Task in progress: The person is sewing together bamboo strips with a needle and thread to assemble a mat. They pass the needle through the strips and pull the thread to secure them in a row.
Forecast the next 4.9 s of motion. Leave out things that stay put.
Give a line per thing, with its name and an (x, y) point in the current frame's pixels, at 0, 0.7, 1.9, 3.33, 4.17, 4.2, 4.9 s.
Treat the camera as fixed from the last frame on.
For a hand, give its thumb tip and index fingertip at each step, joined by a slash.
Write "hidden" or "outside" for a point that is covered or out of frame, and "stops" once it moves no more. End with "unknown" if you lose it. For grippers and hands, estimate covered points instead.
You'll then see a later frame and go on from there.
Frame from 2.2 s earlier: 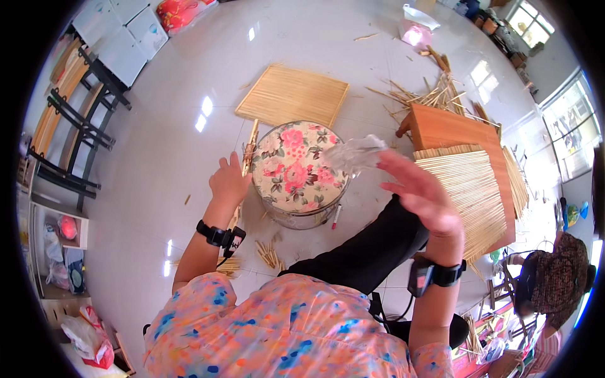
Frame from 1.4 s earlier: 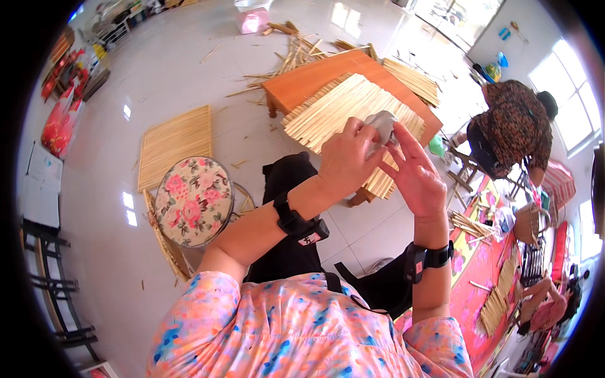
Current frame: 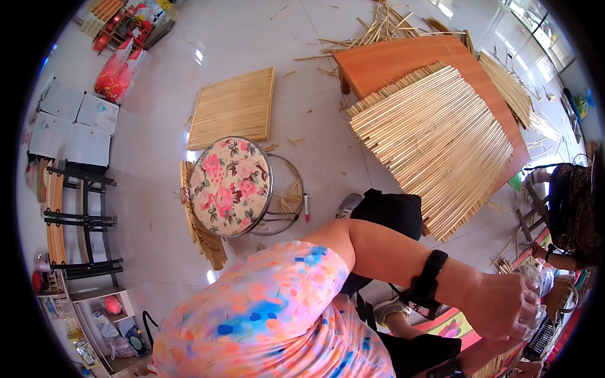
white cloth with blue stripes: (531, 279) (515, 292) (520, 285) (478, 266) (483, 251) (485, 250) (496, 249)
left hand: (511, 339)/(520, 326) (512, 298)/(512, 297) (516, 248)/(515, 255) (503, 235)/(506, 258) (506, 232)/(515, 244) (506, 226)/(518, 243) (511, 207)/(515, 239)
right hand: (527, 300)/(524, 287) (516, 278)/(511, 271) (526, 270)/(530, 265) (508, 262)/(523, 254) (501, 255)/(518, 243) (501, 255)/(519, 243) (489, 271)/(525, 241)

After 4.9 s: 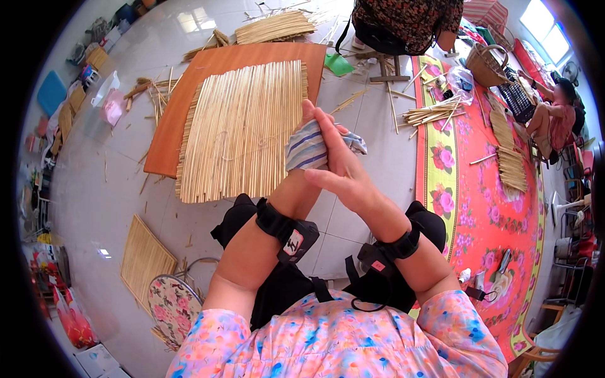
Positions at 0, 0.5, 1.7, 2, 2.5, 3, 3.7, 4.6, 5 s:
white cloth with blue stripes: (310, 147) (309, 153) (313, 146) (313, 145) (347, 189) (330, 174) (334, 154) (352, 186) (342, 166)
left hand: (288, 108)/(328, 113) (327, 103)/(329, 101) (286, 102)/(309, 123) (290, 109)/(321, 109) (383, 165)/(382, 152) (371, 133)/(362, 101) (350, 114)/(359, 124) (375, 135)/(359, 127) (351, 128)/(367, 139)
right hand: (307, 173)/(317, 108) (327, 166)/(317, 128) (307, 161)/(305, 128) (353, 124)/(358, 105) (366, 128)/(350, 114) (346, 122)/(327, 115) (363, 109)/(323, 111) (387, 106)/(358, 107) (363, 126)/(329, 134)

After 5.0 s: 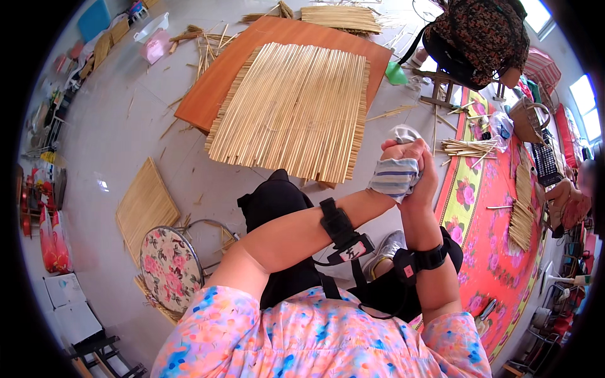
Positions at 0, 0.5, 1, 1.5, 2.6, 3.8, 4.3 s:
white cloth with blue stripes: (396, 174) (403, 188) (408, 202) (406, 176) (406, 184) (439, 145) (393, 168)
left hand: (418, 142)/(427, 157) (433, 146)/(420, 139) (455, 190)/(453, 137) (435, 137)/(435, 169) (429, 140)/(425, 117) (421, 172)/(431, 165) (418, 173)/(411, 165)
right hand: (425, 143)/(393, 140) (436, 147)/(409, 131) (458, 143)/(427, 109) (444, 134)/(408, 124) (430, 141)/(414, 131) (457, 139)/(431, 128) (355, 144)/(356, 140)

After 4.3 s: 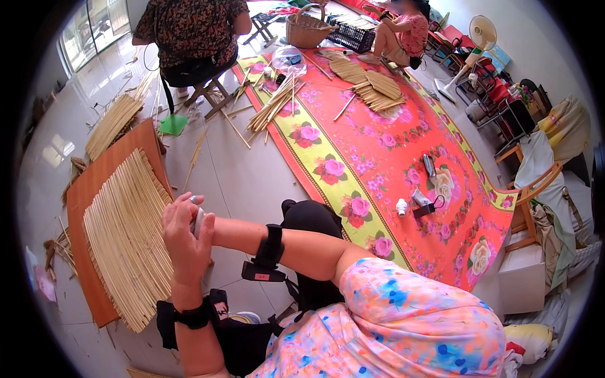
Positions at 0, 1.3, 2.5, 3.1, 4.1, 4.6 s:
white cloth with blue stripes: (199, 221) (153, 216) (172, 217) (171, 221) (126, 221) (164, 174)
left hand: (202, 212)/(195, 212) (130, 209)/(143, 199) (158, 204)/(177, 200) (168, 206)/(191, 198) (101, 229)/(113, 213) (178, 202)/(171, 180)
right hand: (168, 234)/(168, 229) (175, 242)/(173, 233) (179, 241)/(181, 238) (183, 253)/(188, 246) (154, 220)/(144, 204) (180, 171)/(152, 179)

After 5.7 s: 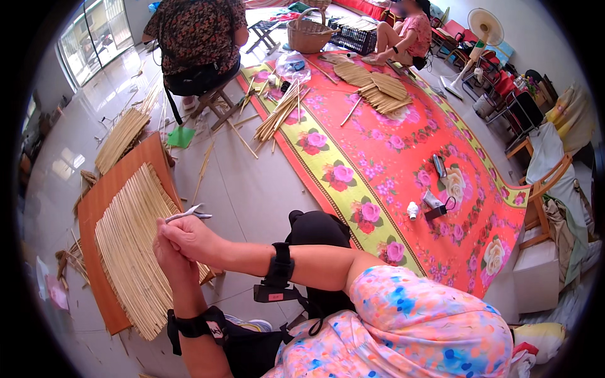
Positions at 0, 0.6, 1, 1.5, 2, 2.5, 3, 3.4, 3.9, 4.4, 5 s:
white cloth with blue stripes: (189, 214) (213, 224) (185, 226) (192, 219) (189, 196) (184, 220) (186, 216) (190, 293) (180, 260) (188, 220) (220, 233)
left hand: (154, 227)/(172, 222) (204, 225)/(207, 220) (161, 224)/(175, 220) (175, 217)/(178, 215) (142, 228)/(151, 212) (162, 215)/(179, 222) (168, 219)/(174, 209) (202, 235)/(193, 226) (194, 250)/(183, 230) (179, 220)/(168, 206) (216, 232)/(217, 219)
right hand: (161, 225)/(173, 247) (174, 239)/(175, 244) (175, 251)/(172, 252) (173, 242)/(176, 243) (181, 182)/(169, 190) (167, 230)/(163, 242) (166, 210)/(162, 222) (172, 289)/(163, 281) (171, 233)/(166, 232) (172, 195)/(160, 208) (182, 259)/(175, 251)

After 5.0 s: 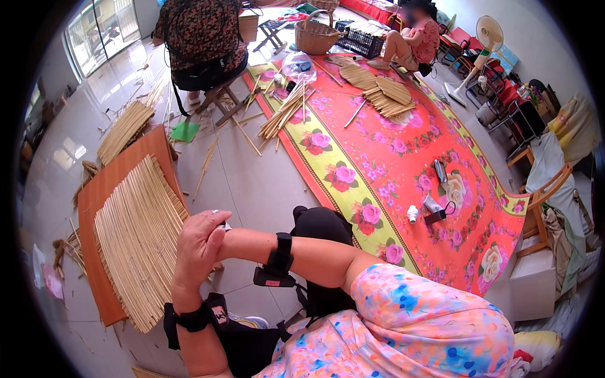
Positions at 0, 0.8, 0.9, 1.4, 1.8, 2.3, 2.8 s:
white cloth with blue stripes: (223, 226) (190, 214) (191, 215) (188, 206) (208, 214) (179, 217) (141, 231)
left hand: (220, 224)/(221, 211) (177, 213)/(185, 207) (178, 211)/(187, 207) (189, 209)/(191, 201) (211, 217)/(211, 194) (181, 211)/(182, 205) (125, 224)/(143, 230)
right hand: (182, 251)/(175, 243) (177, 195)/(173, 207) (177, 195)/(174, 210) (191, 187)/(179, 203) (214, 162)/(195, 174) (182, 193)/(181, 200) (189, 183)/(188, 187)

